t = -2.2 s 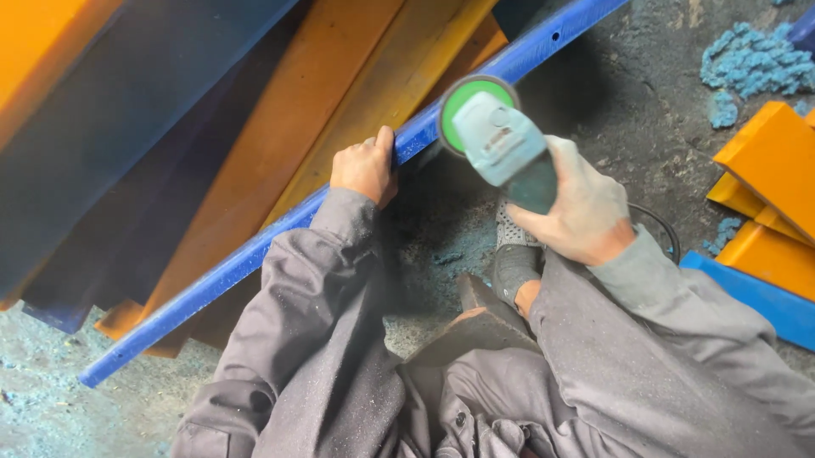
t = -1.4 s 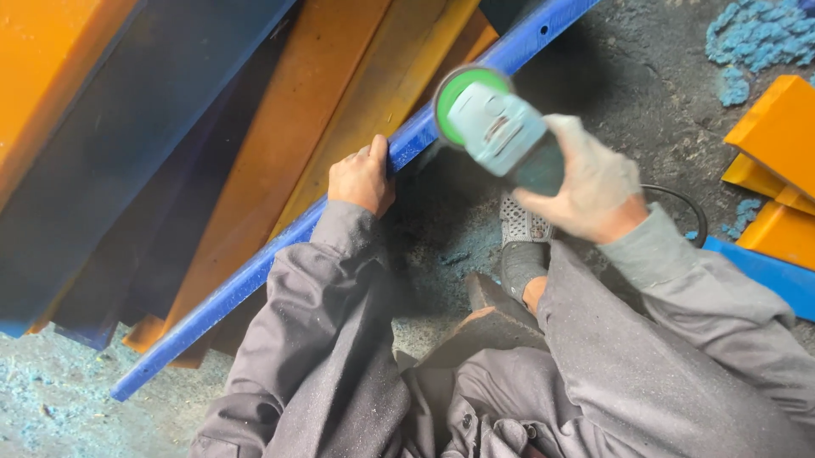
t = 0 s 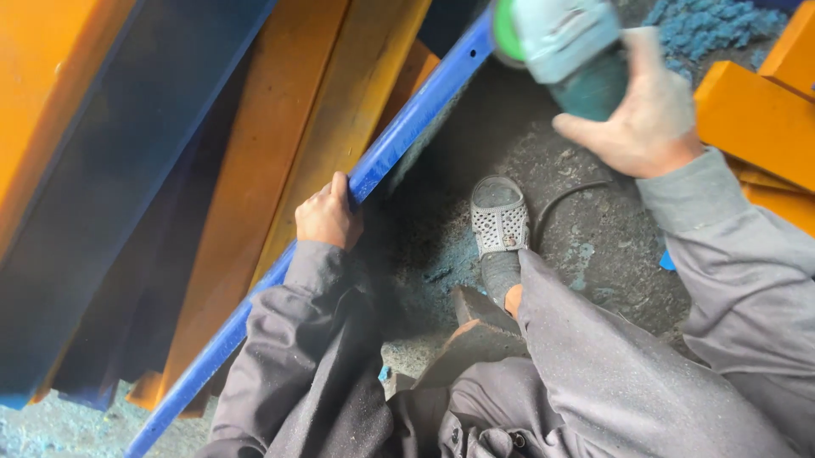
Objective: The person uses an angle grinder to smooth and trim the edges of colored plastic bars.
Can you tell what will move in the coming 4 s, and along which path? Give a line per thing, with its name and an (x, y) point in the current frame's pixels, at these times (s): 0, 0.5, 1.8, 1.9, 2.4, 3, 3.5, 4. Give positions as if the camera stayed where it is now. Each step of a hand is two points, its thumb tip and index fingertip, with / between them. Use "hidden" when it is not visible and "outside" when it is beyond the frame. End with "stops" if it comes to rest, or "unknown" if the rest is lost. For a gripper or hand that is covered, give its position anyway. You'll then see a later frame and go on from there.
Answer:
teal angle grinder with green disc: (579, 61) (658, 66) (689, 239) (652, 246) (472, 228) (737, 118) (650, 153) (473, 204)
long blue plastic bar: (372, 168) (374, 168) (548, 142) (521, 147) (509, 126) (528, 116) (531, 110) (506, 113)
left hand: (354, 199)/(345, 189) (355, 206)/(341, 192) (358, 231)/(359, 214) (353, 218)/(353, 204) (342, 208)/(339, 194) (352, 209)/(352, 202) (357, 202)/(353, 193) (349, 192)/(348, 183)
right hand: (565, 113)/(624, 44) (618, 107)/(691, 46) (626, 281)/(710, 248) (602, 284)/(682, 246) (471, 275)/(504, 207) (682, 170)/(776, 130) (609, 193)/(688, 156) (476, 246)/(505, 176)

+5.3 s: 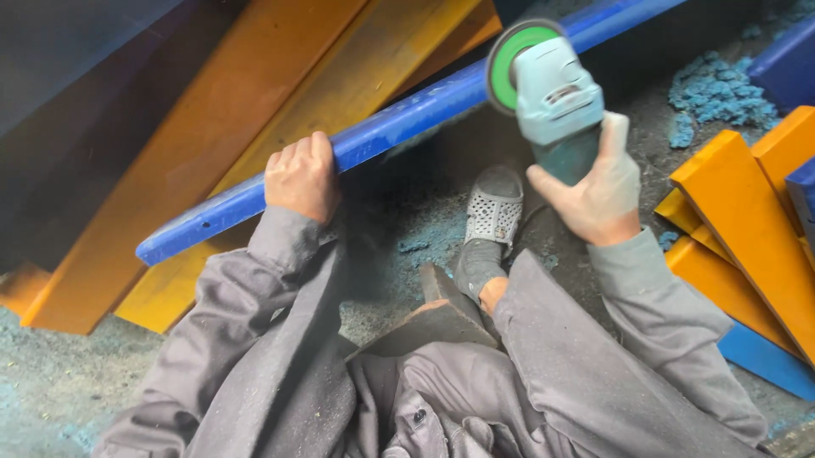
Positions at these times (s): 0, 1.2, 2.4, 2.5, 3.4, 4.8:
teal angle grinder with green disc: (563, 125) (749, 29) (595, 111) (667, 78) (534, 154) (270, 290)
long blue plastic bar: (474, 87) (489, 67) (459, 82) (457, 82) (412, 117) (234, 238)
left hand: (323, 162)/(321, 157) (332, 164)/(328, 159) (324, 170)/(321, 164) (324, 172)/(321, 165) (310, 173)/(308, 173) (156, 277)/(128, 279)
right hand: (533, 167)/(593, 121) (693, 82)/(782, 38) (570, 162)/(630, 98) (626, 139)/(698, 84) (514, 203)/(558, 148) (281, 317)/(275, 281)

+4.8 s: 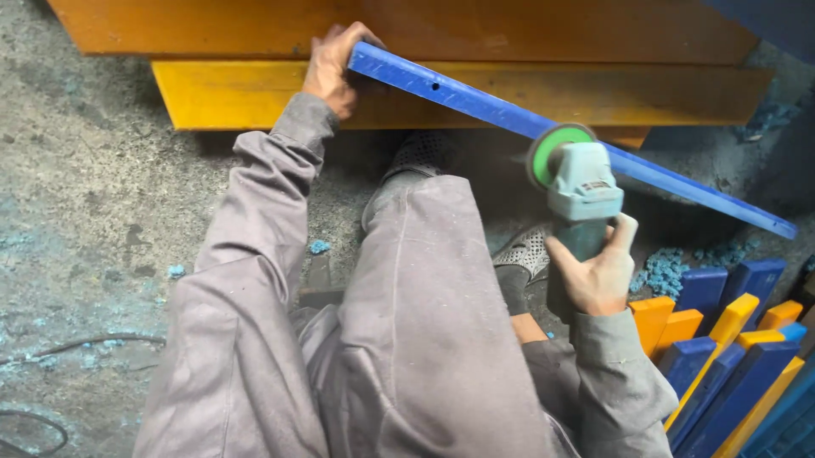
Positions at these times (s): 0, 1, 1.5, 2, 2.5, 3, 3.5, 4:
teal angle grinder with green disc: (583, 214) (424, 126) (653, 213) (512, 141) (579, 137) (605, 179) (441, 84) (659, 224)
long blue plastic bar: (618, 160) (559, 174) (591, 144) (595, 159) (650, 177) (651, 178) (578, 139) (626, 173)
left hand: (381, 82)/(379, 57) (368, 101)/(384, 57) (397, 91)/(392, 46) (381, 86)/(378, 37) (372, 82)/(377, 38) (384, 76)/(377, 36) (350, 61)/(362, 16) (384, 72)/(389, 41)
right hand: (550, 238)/(605, 213) (408, 172)/(455, 122) (611, 235)/(664, 226) (484, 178)/(545, 142) (537, 181)/(601, 150) (566, 206)/(630, 190) (426, 146)/(489, 82) (622, 240)/(669, 242)

